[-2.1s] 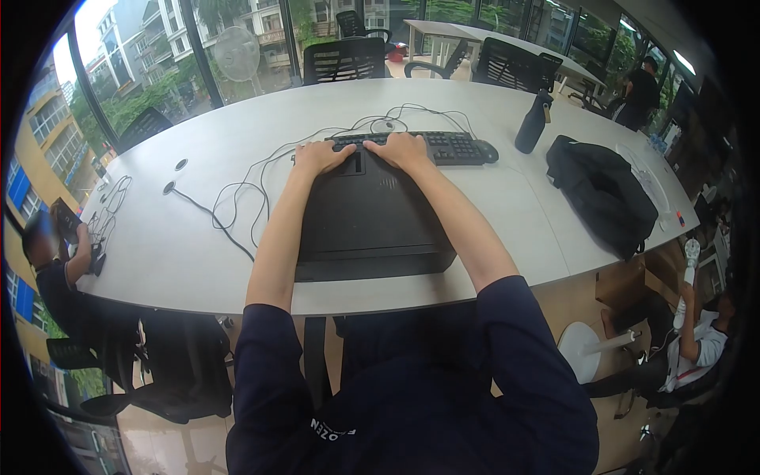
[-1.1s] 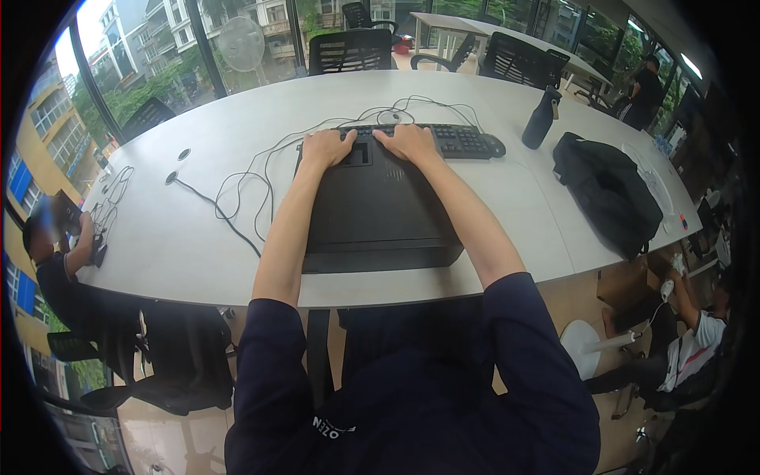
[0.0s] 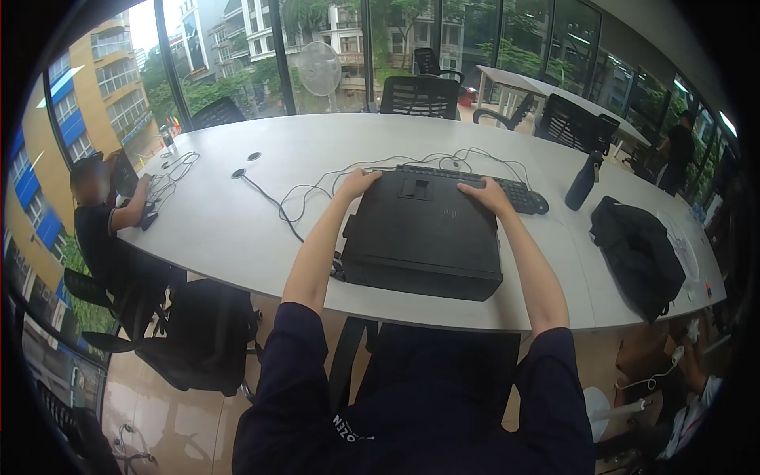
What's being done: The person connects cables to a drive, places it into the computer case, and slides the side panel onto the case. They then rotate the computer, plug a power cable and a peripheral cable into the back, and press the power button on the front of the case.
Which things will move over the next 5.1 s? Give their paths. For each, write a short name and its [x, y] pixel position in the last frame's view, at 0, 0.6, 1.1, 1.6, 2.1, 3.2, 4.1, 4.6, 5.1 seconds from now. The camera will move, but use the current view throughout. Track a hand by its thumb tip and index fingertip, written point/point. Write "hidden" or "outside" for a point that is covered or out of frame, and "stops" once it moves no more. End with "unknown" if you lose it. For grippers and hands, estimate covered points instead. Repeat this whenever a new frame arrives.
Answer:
black computer case: [423, 233] [421, 234] [423, 224] [441, 208] [464, 217] [470, 237] [457, 229] [461, 219] [464, 220]
left hand: [381, 173]/[372, 176] [379, 181]/[384, 191] [377, 176]/[376, 164] [388, 157]/[366, 127] [405, 167]/[367, 126] [390, 189]/[371, 149] [333, 245]/[326, 243] [340, 250]/[343, 250] [362, 246]/[357, 253]
right hand: [459, 187]/[482, 179] [479, 186]/[466, 193] [481, 177]/[484, 176] [515, 161]/[516, 149] [550, 196]/[559, 168] [563, 223]/[568, 188] [558, 238]/[540, 216] [566, 238]/[545, 214] [566, 238]/[550, 212]

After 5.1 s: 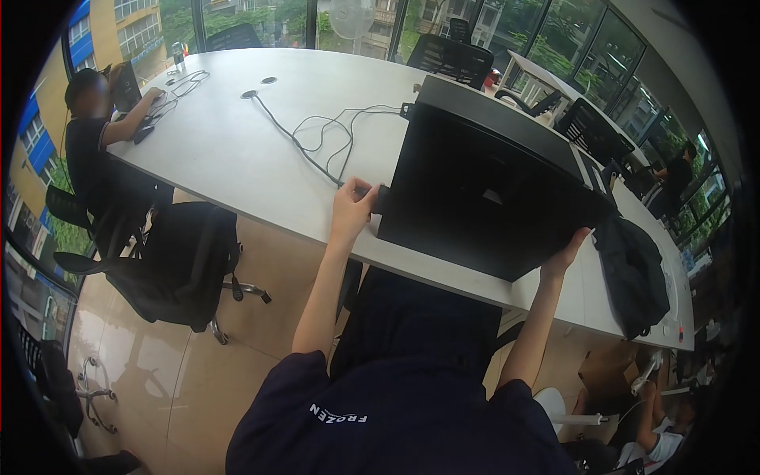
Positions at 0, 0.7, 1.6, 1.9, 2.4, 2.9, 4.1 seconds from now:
black computer case: [489, 184] [490, 184] [489, 184] [488, 185] [495, 182] [490, 173] [485, 167]
left hand: [380, 185]/[372, 192] [372, 181]/[374, 181] [380, 190]/[379, 187] [380, 189]/[384, 189] [384, 192]/[385, 192] [379, 197]/[388, 189] [382, 216]/[385, 216]
right hand: [587, 229]/[573, 200] [586, 228]/[574, 202] [587, 228]/[574, 202] [585, 229]/[573, 203] [589, 230]/[575, 201] [588, 202]/[574, 179] [578, 178]/[558, 161]

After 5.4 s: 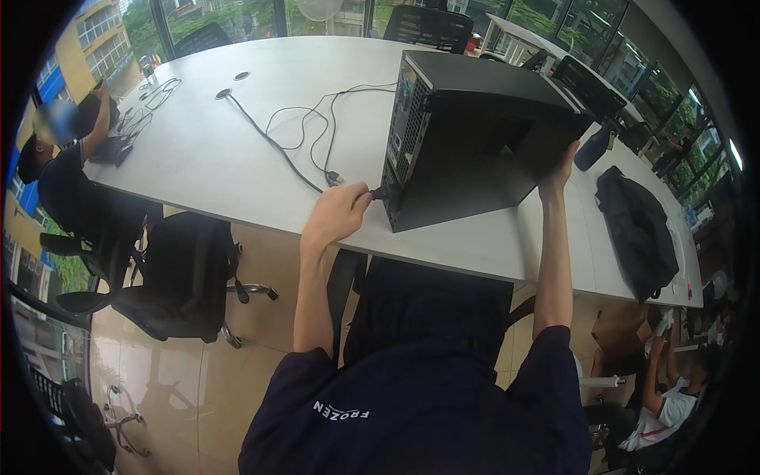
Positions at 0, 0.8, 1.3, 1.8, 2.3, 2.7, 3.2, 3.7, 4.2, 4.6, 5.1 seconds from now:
thin black USB cable: [334, 126] [334, 126] [334, 126] [333, 125] [323, 131] [326, 125] [318, 119] [314, 122] [309, 124] [307, 125] [310, 133]
left hand: [368, 196]/[365, 200] [360, 184]/[367, 180] [325, 186]/[340, 172] [329, 184]/[331, 175] [347, 171]/[344, 163] [373, 154]/[378, 143] [376, 149]/[378, 138] [370, 150]/[370, 145] [379, 148]/[376, 150] stops

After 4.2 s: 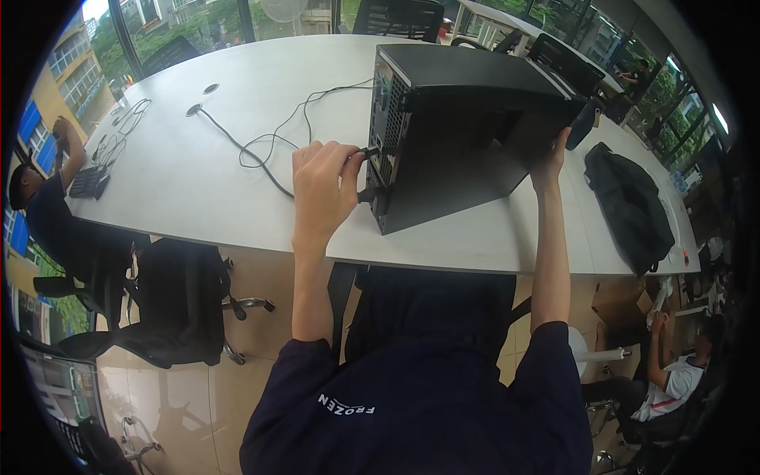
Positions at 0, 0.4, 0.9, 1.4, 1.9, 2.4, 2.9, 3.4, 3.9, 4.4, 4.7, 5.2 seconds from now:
thin black USB cable: [283, 138] [281, 139] [285, 146] [296, 145] stops
thin black USB cable: [309, 123] [309, 123] [309, 123] [311, 142] [302, 141] [336, 139] [335, 131] [336, 128] [333, 128] [336, 120] stops
left hand: [360, 155]/[357, 158] [364, 152]/[363, 153] [360, 155]/[362, 153] [310, 195]/[319, 185] [316, 188]/[313, 183] [344, 184]/[340, 180] [345, 169]/[339, 165] [351, 166]/[350, 164] [349, 166]/[348, 162] [363, 163]/[351, 145] [359, 163]/[356, 152] [367, 157]/[361, 155]

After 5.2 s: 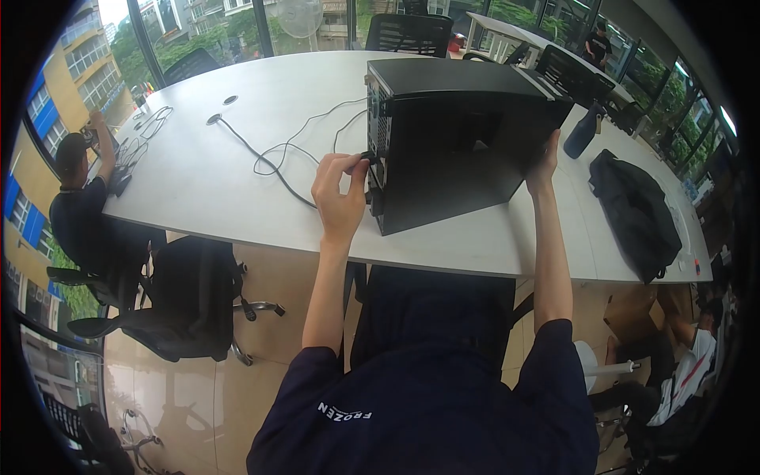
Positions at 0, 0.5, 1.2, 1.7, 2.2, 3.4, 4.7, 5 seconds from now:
left hand: [365, 161]/[359, 158] [339, 162]/[339, 161] [343, 167]/[344, 167] [387, 200]/[375, 189] [390, 210]/[369, 203] [413, 198]/[383, 194] [410, 199]/[383, 197] [407, 199]/[382, 196]
right hand: [559, 128]/[531, 115] [559, 129]/[530, 118] [559, 129]/[530, 116] [559, 130]/[529, 118] [558, 130]/[528, 119] [468, 133]/[496, 79] [481, 140]/[497, 82] [481, 139]/[499, 82]

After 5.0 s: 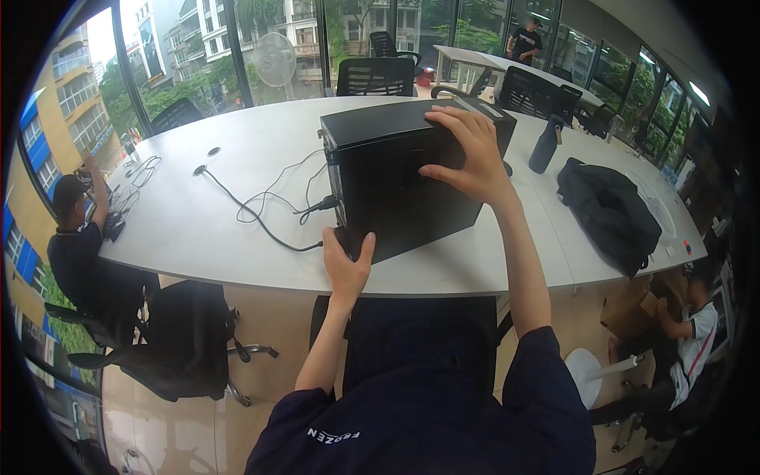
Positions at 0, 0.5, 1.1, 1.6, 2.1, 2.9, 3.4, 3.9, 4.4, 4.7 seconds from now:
left hand: [370, 234]/[349, 234] [369, 234]/[348, 233] [369, 234]/[349, 234] [366, 236]/[348, 236] [331, 233]/[343, 238] [357, 236]/[348, 229] [384, 243]/[341, 226] stops

